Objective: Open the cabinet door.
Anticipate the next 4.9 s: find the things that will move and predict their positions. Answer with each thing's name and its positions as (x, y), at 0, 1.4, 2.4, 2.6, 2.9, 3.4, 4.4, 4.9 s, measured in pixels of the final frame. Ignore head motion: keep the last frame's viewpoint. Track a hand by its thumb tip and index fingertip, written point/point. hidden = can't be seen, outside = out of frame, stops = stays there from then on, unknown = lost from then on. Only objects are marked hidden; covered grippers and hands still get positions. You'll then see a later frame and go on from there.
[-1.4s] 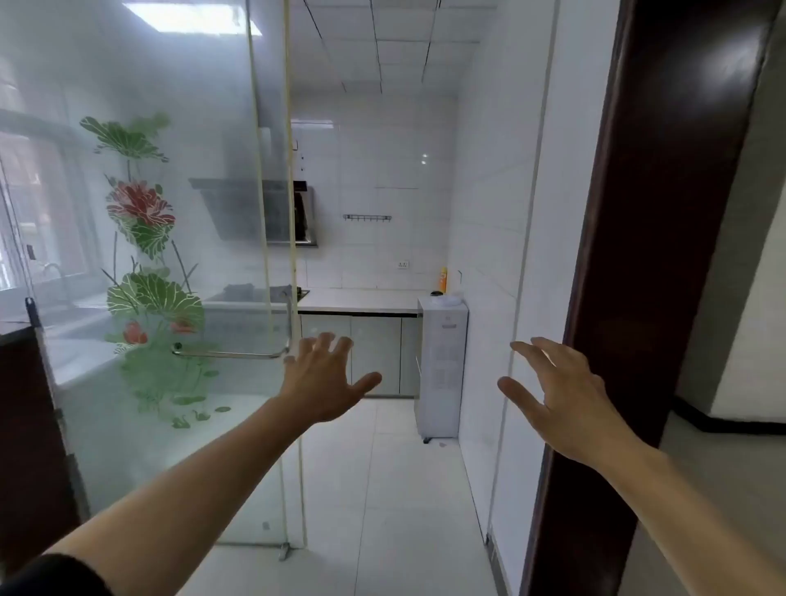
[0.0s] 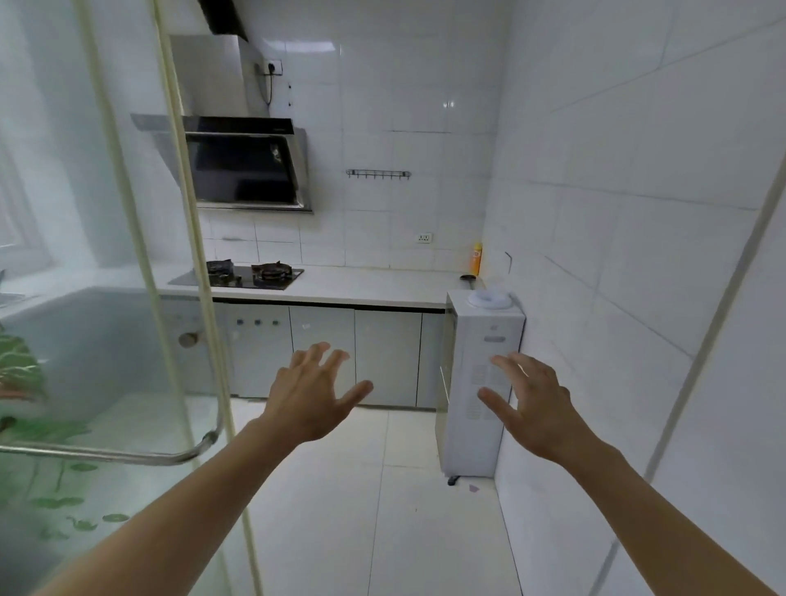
left hand: (369, 382)/(346, 354) (393, 286)/(382, 277) (345, 280)/(339, 275) (347, 282)/(342, 277) (354, 283)/(352, 279) (351, 293)/(353, 290) (345, 300)/(352, 292) (343, 304)/(351, 296)
right hand: (484, 386)/(495, 356) (424, 270)/(426, 272) (367, 280)/(371, 277) (366, 284)/(370, 282) (366, 287)/(372, 288) (378, 293)/(372, 300) (376, 305)/(368, 309) (365, 318)/(372, 318)

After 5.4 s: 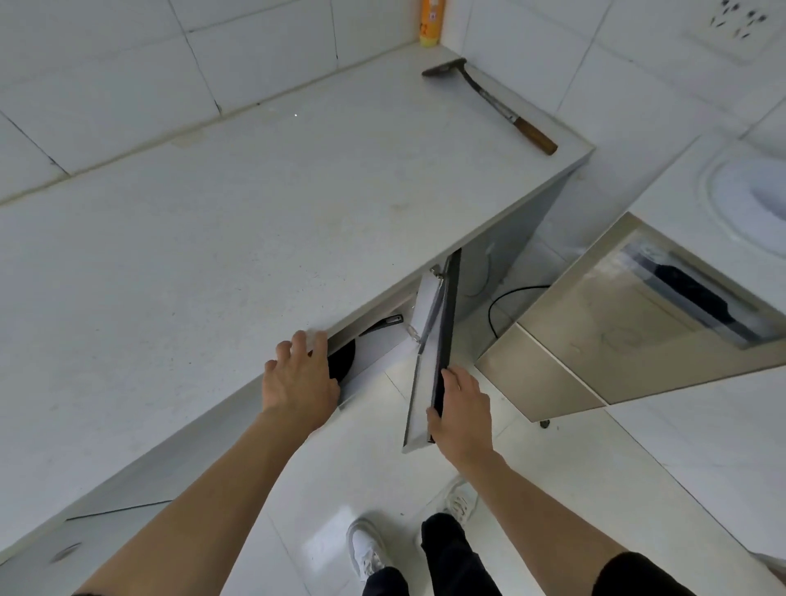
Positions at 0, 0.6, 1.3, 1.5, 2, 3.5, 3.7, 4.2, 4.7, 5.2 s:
grey cabinet door (right-hinged): (434, 354) (472, 354) (500, 344) (507, 343) (470, 341) stops
grey cabinet door (left-hinged): (209, 461) (209, 461) (209, 461) (209, 461) (209, 461) (209, 461) (242, 445) (246, 445) (239, 472) (218, 490)
left hand: (333, 377)/(320, 338) (393, 342)/(387, 312) (393, 346)/(386, 299) (394, 347)/(386, 300) (368, 366)/(352, 326) (235, 383)/(270, 373) (227, 381)/(264, 365) (289, 394)/(289, 392) (312, 440)/(289, 460) (317, 485)/(263, 486)
right hand: (430, 408)/(441, 375) (508, 420)/(525, 377) (531, 404)/(553, 361) (538, 381)/(559, 349) (492, 371)/(510, 340) (337, 353)/(307, 322) (338, 355)/(307, 323) (339, 357)/(307, 322) (326, 381)/(298, 346) (308, 403)/(278, 372)

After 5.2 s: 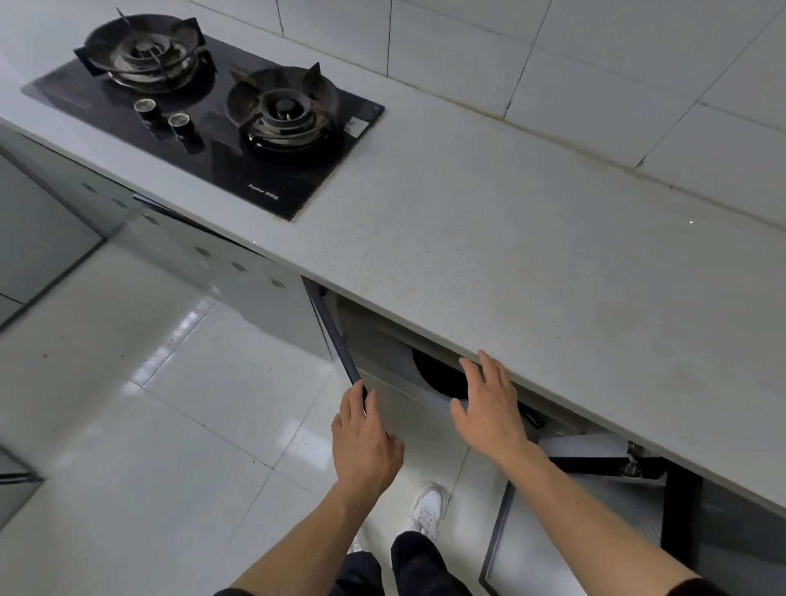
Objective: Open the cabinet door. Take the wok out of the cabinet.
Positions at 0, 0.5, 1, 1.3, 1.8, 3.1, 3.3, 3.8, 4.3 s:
grey cabinet door (left-hinged): (338, 350) (322, 369) (290, 373) (279, 367) (319, 370) stops
left hand: (395, 439)/(375, 393) (319, 496)/(310, 420) (248, 461)/(237, 400) (231, 437)/(213, 381) (239, 427)/(227, 392) (430, 437)/(431, 405) (431, 430)/(433, 405) (435, 413)/(439, 398) (426, 410)/(436, 401)
right hand: (456, 396)/(465, 356) (427, 397)/(436, 350) (379, 403)/(385, 355) (381, 401)/(386, 351) (391, 402)/(402, 351) (509, 483)/(528, 456) (494, 464)/(511, 443) (487, 436)/(502, 421) (486, 432)/(498, 416)

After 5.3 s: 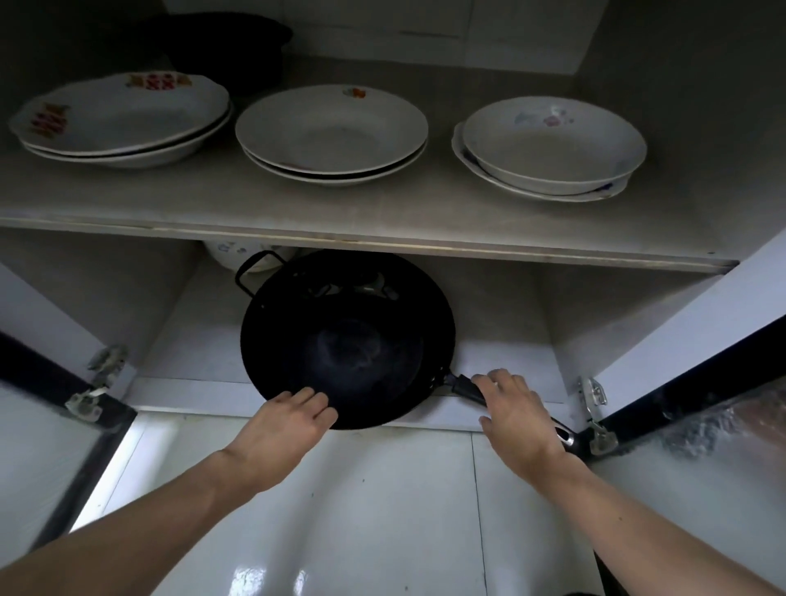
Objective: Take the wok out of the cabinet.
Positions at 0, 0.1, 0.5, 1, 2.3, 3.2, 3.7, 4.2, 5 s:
left hand: (266, 455)/(310, 434) (269, 456)/(310, 435) (252, 463)/(299, 431) (253, 461)/(292, 438) unknown
right hand: (487, 418)/(475, 380) (503, 426)/(473, 387) (514, 437)/(471, 403) (517, 456)/(474, 418) unknown

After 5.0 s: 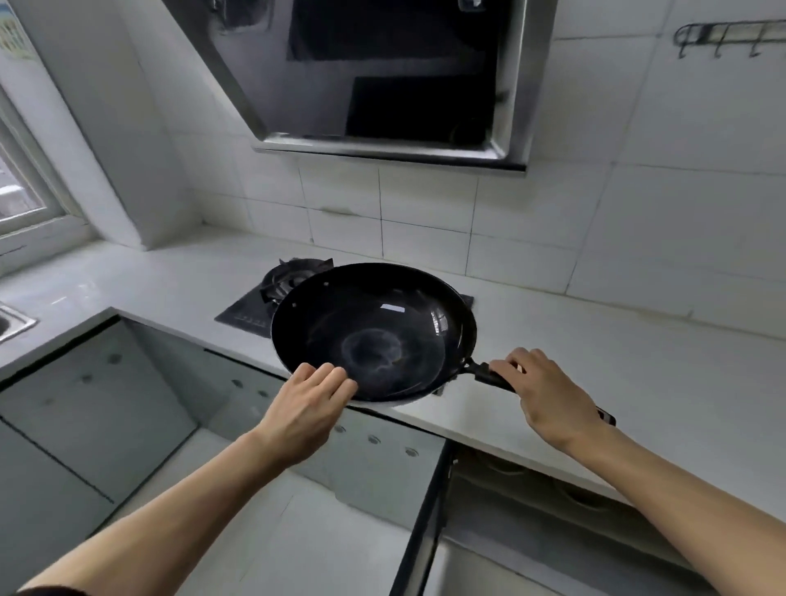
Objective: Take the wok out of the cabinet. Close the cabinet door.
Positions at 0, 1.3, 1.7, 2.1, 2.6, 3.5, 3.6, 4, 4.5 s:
grey cabinet door (left-hinged): (425, 528) (425, 528) (425, 528) (425, 528) (425, 528) (425, 528) (425, 528) (425, 528) (414, 557)
black wok: (373, 332) (509, 332) (513, 340) stops
left hand: (325, 405)/(342, 395) (456, 364)/(474, 361) (457, 376)/(478, 370) (450, 391)/(472, 385) (462, 409)/(479, 392) (422, 479)/(420, 456) (419, 499)/(415, 477) (407, 551)/(401, 524) (426, 560)/(417, 537)
right hand: (524, 398)/(489, 365) (632, 420)/(602, 386) (631, 431)/(604, 395) (626, 443)/(600, 405) (595, 430)/(593, 401) (550, 483)/(546, 446) (554, 498)/(547, 458) (544, 513)/(534, 472) (551, 505)/(542, 461)

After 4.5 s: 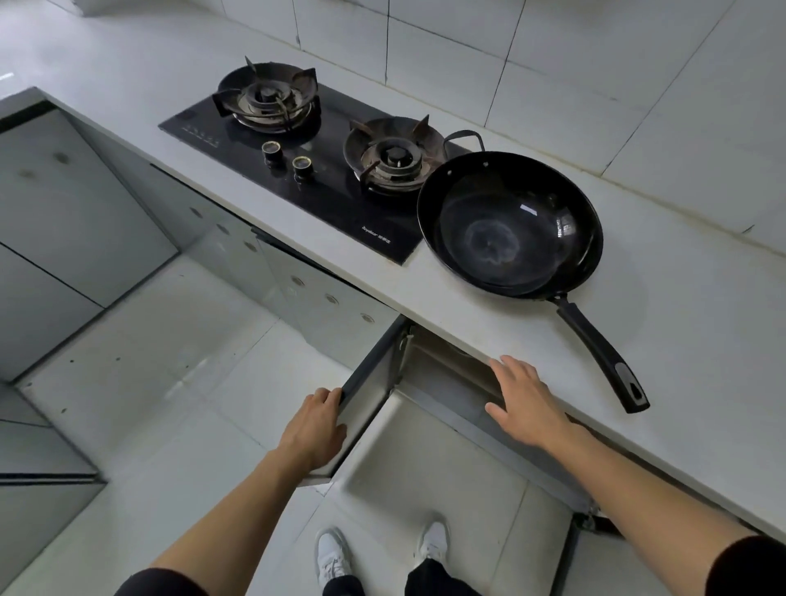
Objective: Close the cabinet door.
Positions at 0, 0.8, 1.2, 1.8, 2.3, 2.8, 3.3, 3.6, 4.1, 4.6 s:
grey cabinet door (left-hinged): (360, 403) (376, 412) (394, 422) (432, 418) (453, 399) (459, 396) (466, 388) stops
left hand: (341, 422)/(340, 400) (376, 448)/(375, 426) (407, 462)/(408, 431) (439, 452)/(470, 419) (489, 431)/(508, 390) (487, 438)/(510, 387) (496, 426)/(515, 375) (497, 428)/(517, 378) (541, 459)/(564, 419) (674, 554)/(707, 521)
right hand: (485, 401)/(492, 357) (503, 412)/(514, 369) (504, 412)/(514, 366) (511, 411)/(518, 365) (550, 435)/(569, 388) (562, 435)/(574, 388) (570, 452)/(586, 399) (589, 477)/(605, 422) (658, 543)/(689, 490) outside

